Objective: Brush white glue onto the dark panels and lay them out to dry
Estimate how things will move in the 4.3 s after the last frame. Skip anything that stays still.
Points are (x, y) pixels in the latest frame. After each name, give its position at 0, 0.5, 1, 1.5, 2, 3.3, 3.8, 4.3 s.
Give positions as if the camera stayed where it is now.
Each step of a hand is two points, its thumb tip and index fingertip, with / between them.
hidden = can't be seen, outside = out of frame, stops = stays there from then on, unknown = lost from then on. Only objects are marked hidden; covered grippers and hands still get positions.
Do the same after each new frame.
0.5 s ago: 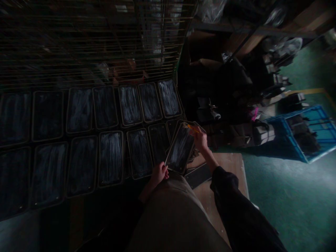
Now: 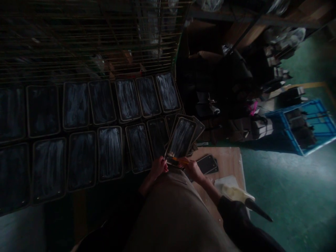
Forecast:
yellow-handled glue brush: (180, 160) (195, 152) (187, 161) (197, 127) (197, 136) (209, 162) (200, 162) (207, 176)
dark rounded panel with tan edge: (180, 140) (181, 142) (182, 140) (183, 141) (184, 141) (157, 143) (137, 149) (140, 148)
left hand: (167, 160)/(166, 163) (168, 160)/(165, 162) (170, 160)/(166, 163) (170, 160)/(166, 162) (172, 159)/(170, 162) (135, 160)/(139, 155) (132, 176)/(130, 178) (134, 174)/(132, 175)
right hand: (182, 162)/(178, 161) (199, 153)/(195, 151) (192, 161)/(187, 160) (199, 132)/(195, 128) (198, 141)/(194, 137) (214, 169)/(214, 163) (205, 169)/(205, 163) (210, 182)/(210, 176)

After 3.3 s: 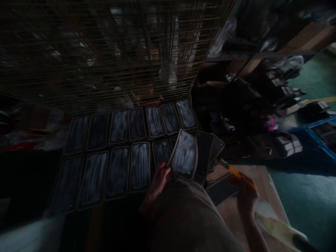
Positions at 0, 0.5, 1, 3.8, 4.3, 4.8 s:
yellow-handled glue brush: (235, 172) (226, 173) (234, 188) (292, 239) hidden hidden
dark rounded panel with tan edge: (184, 154) (163, 162) stops
left hand: (169, 167)/(170, 164) (159, 188)/(158, 190) (161, 186)/(159, 187) (184, 179)/(182, 179) (169, 166)/(168, 164) (156, 146)/(155, 143)
right hand: (241, 178)/(240, 173) (232, 178)/(230, 174) (240, 193)/(237, 189) outside unknown

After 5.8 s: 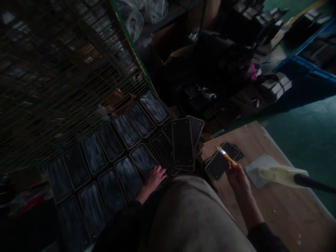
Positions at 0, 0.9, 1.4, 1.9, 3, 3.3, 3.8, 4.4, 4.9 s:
yellow-handled glue brush: (227, 157) (214, 146) (199, 130) (189, 125) (186, 129) (182, 128) (181, 145) (176, 136) (187, 162)
left hand: (165, 175)/(166, 170) (171, 177)/(171, 176) (177, 160)/(174, 160) (178, 159)/(176, 161) (178, 159)/(177, 159) stops
right hand: (237, 163)/(234, 162) (226, 151)/(222, 149) (203, 133)/(200, 129) (191, 129)/(186, 125) (189, 131)/(186, 129) (184, 133)/(180, 131) (183, 142)/(182, 145) (178, 139)/(175, 137) (194, 164)/(190, 162)

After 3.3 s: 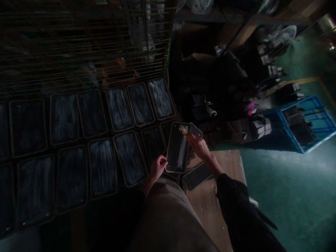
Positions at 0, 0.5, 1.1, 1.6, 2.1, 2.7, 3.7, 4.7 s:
yellow-handled glue brush: (187, 134) (180, 151) (178, 140) (179, 171) (190, 159) (179, 173) (187, 135) hidden
right hand: (188, 141)/(184, 136) (184, 149)/(181, 151) (180, 144)/(175, 140) (187, 175)/(182, 171) (196, 169)/(192, 164) (186, 175)/(182, 172) (189, 142)/(185, 138) (198, 145)/(202, 147)

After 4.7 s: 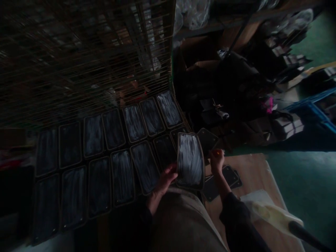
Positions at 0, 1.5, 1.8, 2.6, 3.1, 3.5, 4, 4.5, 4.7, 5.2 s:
yellow-handled glue brush: hidden (231, 153) (241, 170) (258, 201) (250, 191) (246, 180) (231, 190) (227, 195) (236, 183) (229, 183)
dark rounded panel with tan edge: (190, 160) (166, 158) (166, 157) (171, 161) stops
small stack of dark panels: (207, 143) (208, 157) (214, 170) (227, 194) (222, 181) stops
left hand: (177, 174)/(179, 166) (163, 178)/(162, 177) (163, 178)/(162, 177) (222, 193)/(221, 185) (213, 185)/(214, 180) (210, 187)/(208, 186) stops
right hand: (210, 150)/(214, 152) (221, 154)/(227, 157) unknown

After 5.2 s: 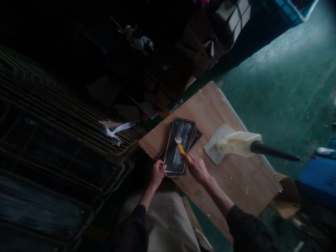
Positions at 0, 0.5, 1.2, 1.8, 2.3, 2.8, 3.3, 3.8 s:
yellow-handled glue brush: (181, 149) (183, 130) (174, 176) (184, 172) (195, 132) (187, 133) (177, 168) (184, 131)
right hand: (183, 160)/(179, 155) (185, 140)/(182, 136) (179, 187)/(174, 182) (193, 176)/(188, 172) (199, 143)/(197, 138) (193, 143)/(190, 138) (184, 172)/(180, 170) (188, 141)/(184, 136)

